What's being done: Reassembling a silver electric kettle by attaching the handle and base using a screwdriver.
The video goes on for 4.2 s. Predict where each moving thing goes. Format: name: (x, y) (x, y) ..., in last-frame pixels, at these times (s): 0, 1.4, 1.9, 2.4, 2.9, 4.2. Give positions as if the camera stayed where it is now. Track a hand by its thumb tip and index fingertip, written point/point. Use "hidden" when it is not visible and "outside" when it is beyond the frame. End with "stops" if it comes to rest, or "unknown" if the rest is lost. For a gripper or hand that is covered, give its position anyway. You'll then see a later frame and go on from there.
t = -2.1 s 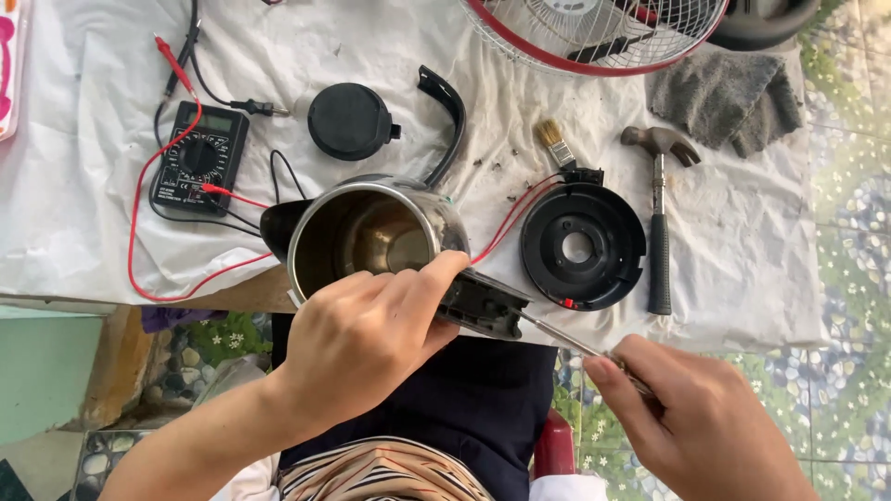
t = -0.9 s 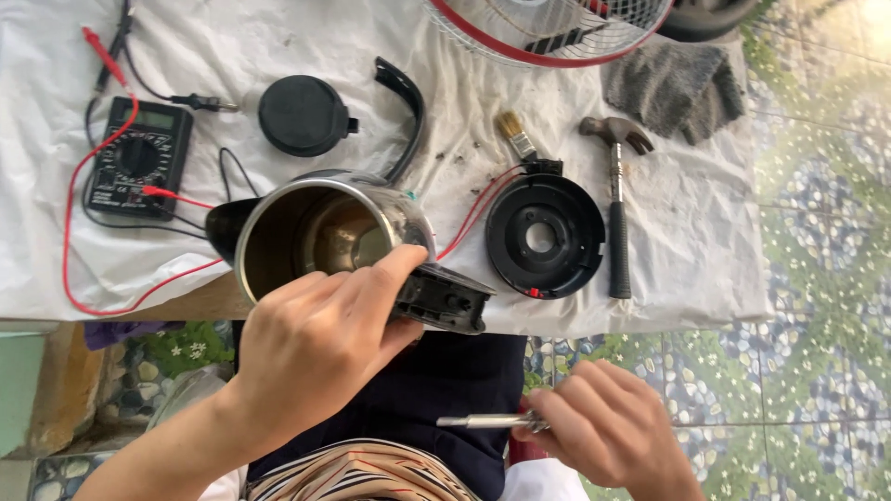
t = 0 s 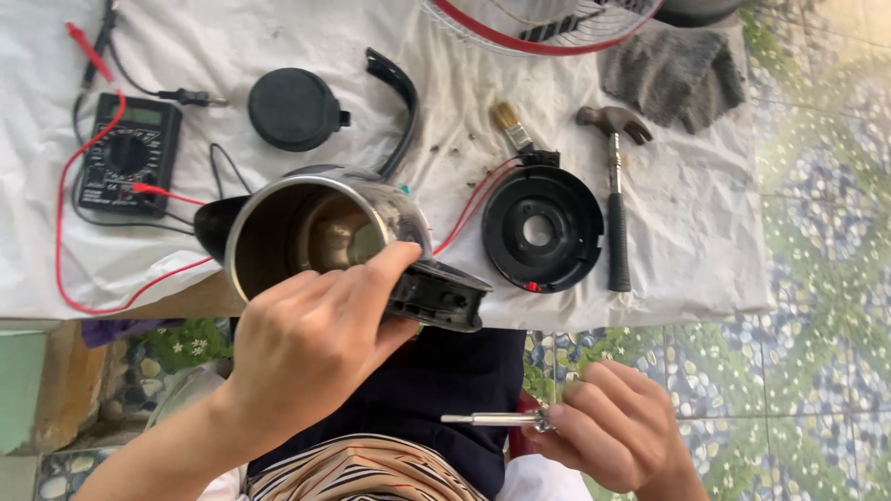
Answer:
silver electric kettle: (329, 248) (330, 250) (330, 242) (333, 245) (326, 262) (291, 261)
clear-handled screwdriver: (521, 419) hidden (488, 406) (453, 399) (438, 402) (456, 395)
left hand: (403, 310)/(407, 241) (397, 318)/(409, 245) (391, 311)/(408, 242) (406, 282)/(436, 244) (365, 370)/(437, 309) (427, 425)/(410, 310)
right hand: (520, 416)/(548, 414) (513, 471)/(500, 486) (501, 384)/(493, 404) (470, 394)/(468, 377) (443, 401)/(465, 394) (450, 411)/(422, 377)

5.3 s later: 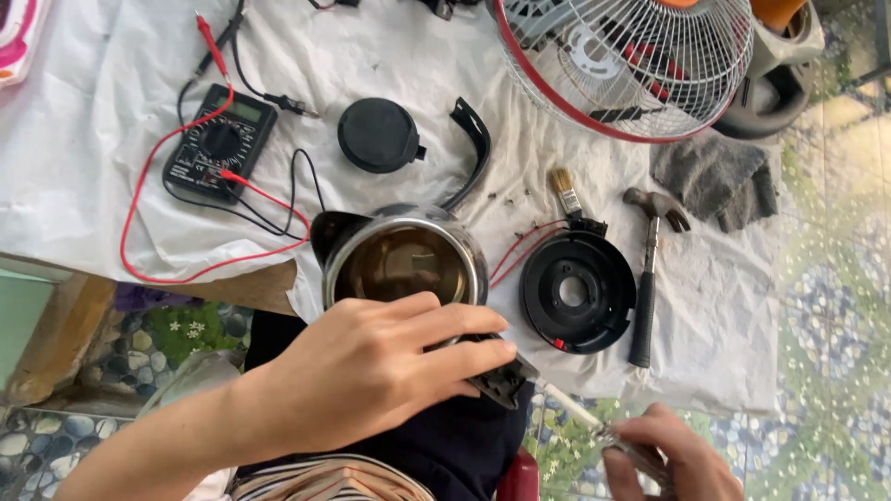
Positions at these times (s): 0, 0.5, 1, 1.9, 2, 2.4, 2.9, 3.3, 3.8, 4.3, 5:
clear-handled screwdriver: (601, 431) (593, 408) (558, 393) (564, 363) (567, 365) (571, 365) (574, 371) (578, 375) (581, 373) (585, 370) (579, 381)
left hand: (468, 387)/(503, 348) (466, 355)/(500, 295) (459, 355)/(492, 295) (474, 328)/(517, 275) (473, 327)/(517, 279) (474, 319)/(514, 278) (480, 324)/(516, 280) (484, 328)/(516, 280) (483, 326)/(516, 280) (479, 327)/(521, 285) (483, 329)/(520, 287)
right hand: (609, 444)/(627, 425) (595, 425)/(608, 409) (562, 412)/(575, 391) (567, 369)/(577, 352) (570, 373)/(579, 360) (577, 373)/(583, 361) (579, 377)/(583, 362) (575, 379)/(583, 365) (577, 385)/(585, 368) (582, 388)/(587, 364) (577, 384)/(587, 376)

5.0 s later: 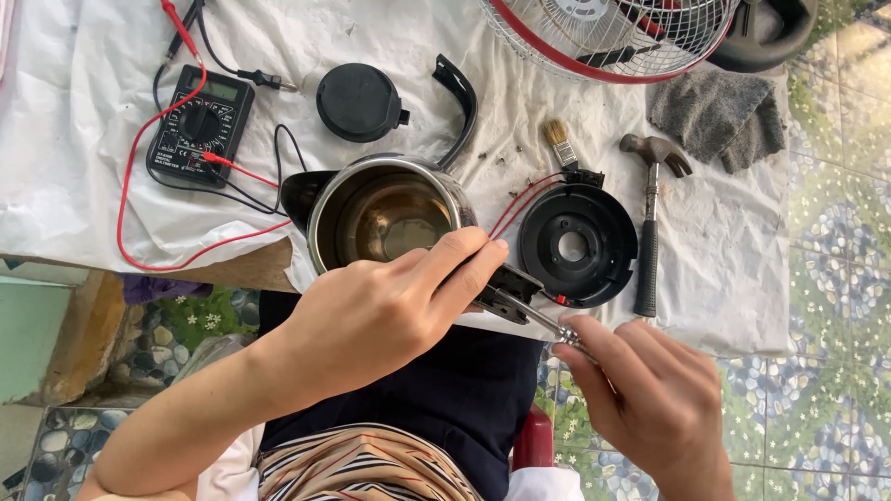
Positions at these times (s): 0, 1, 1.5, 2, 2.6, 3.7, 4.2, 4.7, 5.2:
right hand: (564, 337)/(572, 328) (557, 338)/(575, 330) (544, 329)/(564, 328) (548, 329)/(562, 312) (561, 338)/(561, 329) (560, 339)/(560, 328) (561, 338)/(563, 329) (558, 340)/(561, 329) (556, 332)/(562, 320)

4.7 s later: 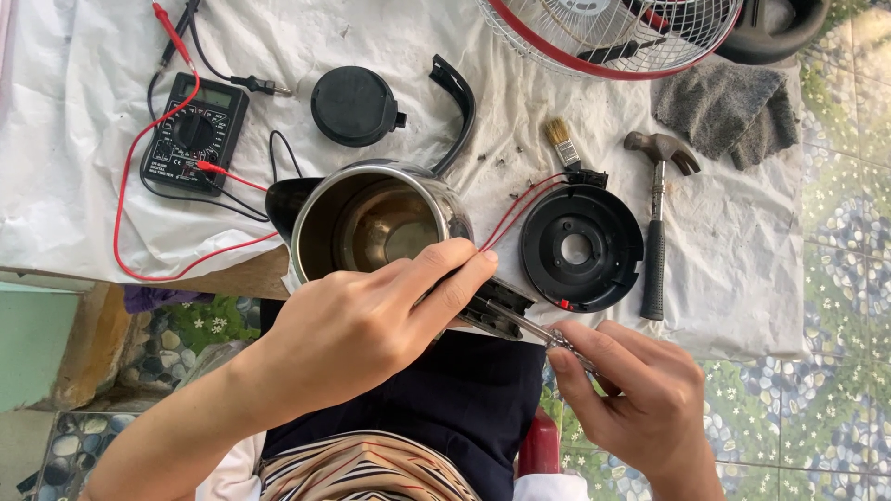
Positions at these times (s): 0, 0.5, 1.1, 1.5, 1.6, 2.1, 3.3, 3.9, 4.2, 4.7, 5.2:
clear-handled screwdriver: (557, 341) (557, 333) (568, 332) (567, 332) (565, 330) (570, 321) (565, 341) (565, 337) (556, 340) stops
left hand: (440, 297)/(480, 251) (441, 297)/(483, 248) (444, 294)/(475, 245) (443, 286)/(475, 241) (446, 288)/(478, 238) (466, 304)/(481, 243) (448, 297)/(481, 243) (450, 295)/(481, 243) (447, 295)/(480, 241) (451, 299)/(483, 240) (446, 307)/(483, 243)
right hand: (556, 348)/(558, 336) (554, 339)/(560, 327) (575, 338)/(594, 335) (561, 339)/(590, 329) (564, 341)/(586, 330) (570, 324)/(578, 325) (558, 342)/(583, 331) (548, 349)/(574, 338) (561, 334)/(573, 328) (557, 328)/(575, 326) (550, 320)/(573, 328)

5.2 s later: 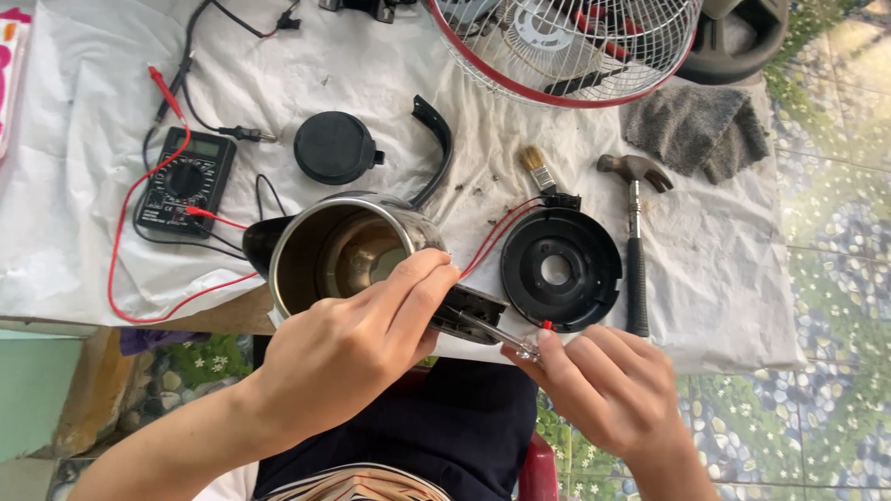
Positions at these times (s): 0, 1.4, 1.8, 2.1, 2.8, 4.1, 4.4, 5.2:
clear-handled screwdriver: (528, 351) (541, 353) (530, 352) (545, 356) (530, 356) stops
left hand: (416, 327)/(443, 263) (426, 316)/(449, 264) (419, 319)/(442, 267) (417, 317)/(439, 265) (416, 318)/(442, 261) (417, 315)/(446, 265) (416, 313)/(448, 264) (425, 305)/(450, 261)
right hand: (523, 335)/(542, 342) (523, 361)/(548, 357) (523, 349)/(541, 346) (531, 350)/(551, 348) (521, 348)/(544, 348) (538, 345)/(553, 346) (543, 341)/(555, 350) (525, 350)/(547, 348)

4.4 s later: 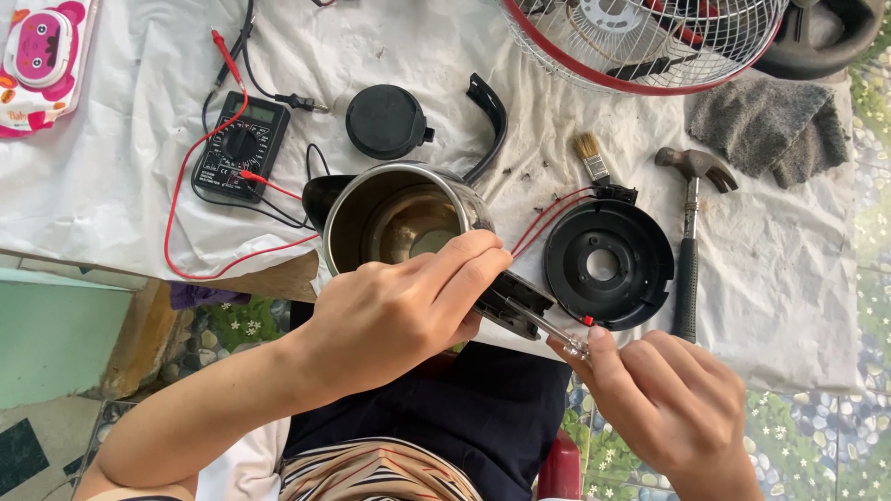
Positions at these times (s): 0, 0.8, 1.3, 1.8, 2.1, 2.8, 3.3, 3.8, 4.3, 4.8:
silver electric kettle: (408, 237) (409, 236) (413, 245) (410, 240) (413, 229) (410, 238) (221, 204) (351, 246) (333, 244) (314, 242)
clear-handled screwdriver: (576, 348) (575, 353) (580, 348) (580, 294) (588, 288) (575, 311) (773, 377) (599, 208) (590, 190) (663, 298)
small black switch on red wires: (615, 193) (615, 193) (615, 193) (615, 193) (615, 193) (615, 193) (615, 193) (569, 195) (581, 188) (591, 328)
left hand: (457, 295)/(496, 247) (467, 287)/(499, 244) (468, 304)/(501, 256) (468, 293)/(501, 212) (468, 324)/(504, 221) (435, 307)/(448, 174) (202, 285)/(109, 106) (359, 308)/(349, 161) (341, 318)/(282, 176) (299, 323)/(250, 156)
right hand: (584, 337)/(597, 347) (563, 344)/(589, 344) (565, 341)/(592, 344) (495, 332)/(549, 257) (523, 317)/(548, 276) (521, 329)/(548, 260) (755, 352)/(718, 345) (567, 222)/(579, 194) (570, 194)/(587, 186) (660, 326)/(659, 319)

